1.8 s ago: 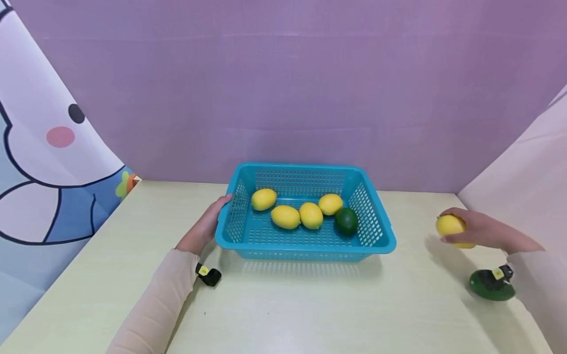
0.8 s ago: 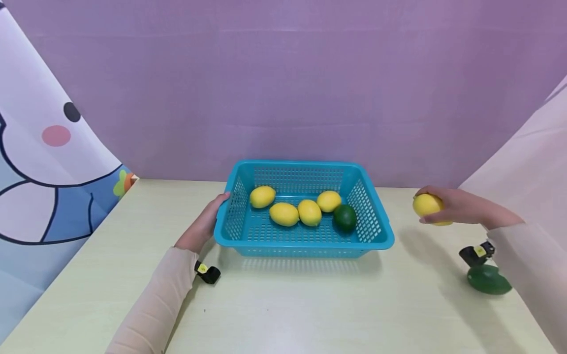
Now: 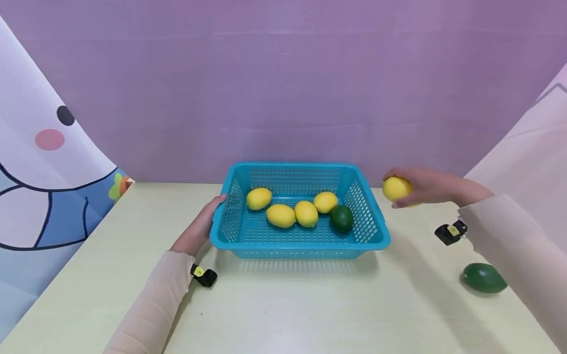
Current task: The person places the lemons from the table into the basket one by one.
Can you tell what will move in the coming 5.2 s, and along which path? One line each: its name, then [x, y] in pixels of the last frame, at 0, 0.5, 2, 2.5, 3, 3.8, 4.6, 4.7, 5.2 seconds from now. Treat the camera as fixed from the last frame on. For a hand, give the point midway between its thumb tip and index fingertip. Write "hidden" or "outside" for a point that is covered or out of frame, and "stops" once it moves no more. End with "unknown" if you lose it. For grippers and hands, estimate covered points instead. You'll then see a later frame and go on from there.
large yellow lemon: [400, 191] [375, 188] [324, 222] [320, 223] [313, 228] [311, 232] [317, 231] stops
right hand: [386, 196] [364, 195] [317, 230] [313, 232] [308, 235] [305, 239] [307, 238] [308, 238] [314, 230]

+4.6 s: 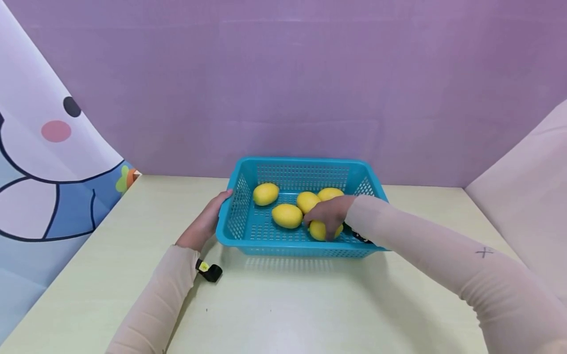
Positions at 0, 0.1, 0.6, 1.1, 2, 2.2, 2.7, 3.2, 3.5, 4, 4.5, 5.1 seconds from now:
right hand: [314, 236] [315, 236] [321, 229] [337, 215] [389, 204] [400, 207] [417, 214] [437, 226] [456, 234] [474, 254] [478, 269] [476, 279]

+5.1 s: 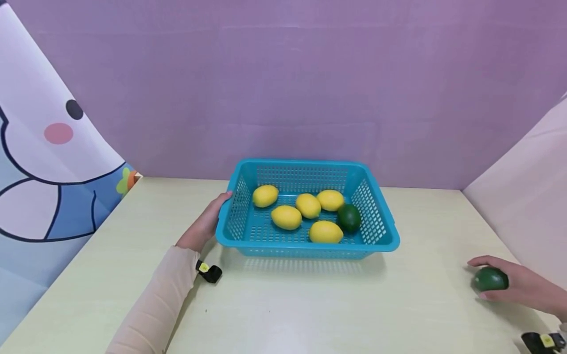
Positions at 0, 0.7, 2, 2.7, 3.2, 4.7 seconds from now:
dark green lemon: [493, 281] [490, 280] [476, 243] [457, 229] [440, 216] [359, 188]
right hand: [473, 280] [473, 285] [457, 248] [438, 236] [421, 223] [347, 196]

